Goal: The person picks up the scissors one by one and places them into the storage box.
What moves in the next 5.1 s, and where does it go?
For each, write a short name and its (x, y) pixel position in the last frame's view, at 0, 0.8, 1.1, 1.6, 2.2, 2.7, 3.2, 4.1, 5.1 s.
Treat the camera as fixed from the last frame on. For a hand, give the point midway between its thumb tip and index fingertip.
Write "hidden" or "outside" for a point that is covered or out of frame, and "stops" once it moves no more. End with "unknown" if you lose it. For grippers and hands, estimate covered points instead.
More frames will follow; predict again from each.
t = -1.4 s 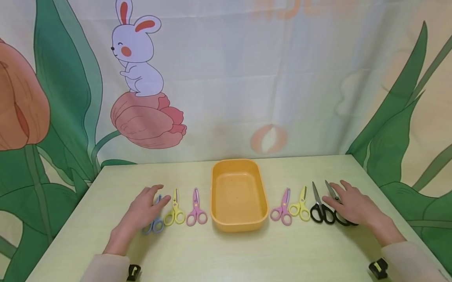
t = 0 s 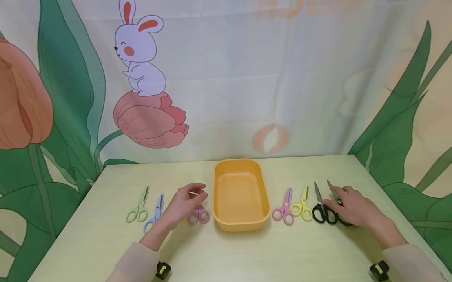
black-handled scissors: (339, 203) (339, 203) (339, 203) (339, 202) (339, 201) (339, 200) (330, 188) (296, 178) (254, 179)
left hand: (204, 185) (211, 190) stops
right hand: (311, 188) (316, 193) (317, 198) (319, 204) (320, 207) (319, 206) (310, 197) (281, 188) (242, 189)

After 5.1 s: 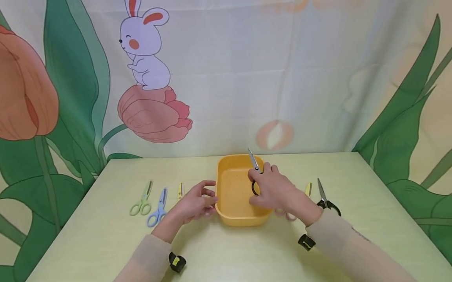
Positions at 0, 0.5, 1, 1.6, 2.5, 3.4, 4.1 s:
black-handled scissors: (258, 174) (249, 177) (245, 185) (239, 190) (235, 194) stops
right hand: (245, 185) (237, 189) (232, 195) (229, 199) (223, 197) (237, 187) (249, 179)

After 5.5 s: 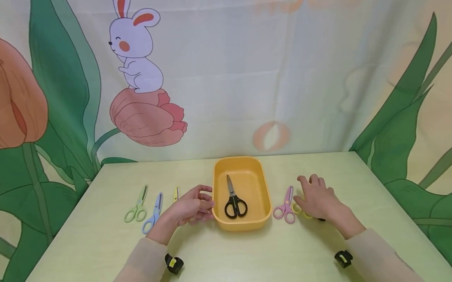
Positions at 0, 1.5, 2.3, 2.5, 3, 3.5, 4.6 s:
black-handled scissors: hidden (321, 201) (321, 194) (315, 187) (306, 180) (287, 178) (261, 179)
right hand: (284, 182) (299, 201) (297, 198) (293, 194) (285, 187) (270, 186) (246, 187)

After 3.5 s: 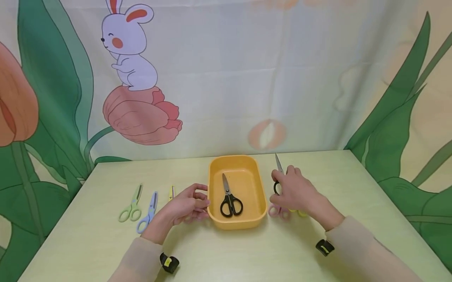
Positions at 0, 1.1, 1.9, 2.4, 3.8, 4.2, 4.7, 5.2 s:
black-handled scissors: (282, 176) (256, 177) (243, 179) (243, 184) (245, 193) stops
right hand: (266, 184) (242, 186) (232, 190) (231, 192) (230, 194) (238, 178) (257, 175) (269, 184)

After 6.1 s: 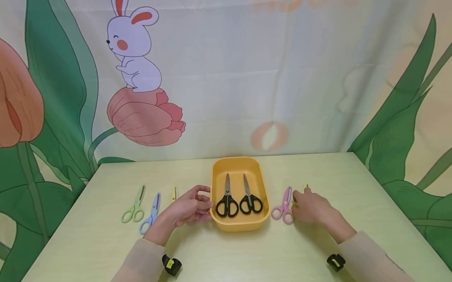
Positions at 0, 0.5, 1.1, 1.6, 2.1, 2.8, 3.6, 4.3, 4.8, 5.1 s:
yellow scissors: (304, 200) (301, 199) (301, 199) (302, 199) (302, 198) (300, 180) (277, 172) (255, 175) (249, 179) (245, 183)
right hand: (283, 199) (282, 200) (283, 204) (284, 202) (284, 201) (280, 185) (263, 182) (243, 185) (236, 188) (231, 192)

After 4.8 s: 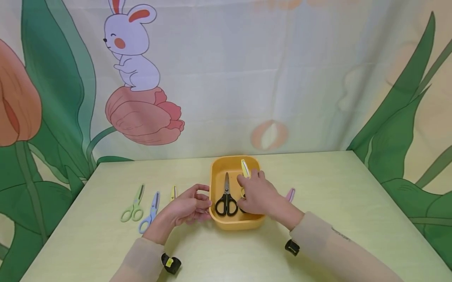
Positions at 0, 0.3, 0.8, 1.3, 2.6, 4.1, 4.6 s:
yellow scissors: (248, 178) (244, 182) (247, 190) (245, 193) stops
pink scissors: (289, 199) (289, 199) (289, 199) (289, 199) (286, 201) (286, 186) (285, 181)
right hand: (235, 187) (230, 190) (233, 197) (232, 194) (264, 201) (270, 194) (270, 191)

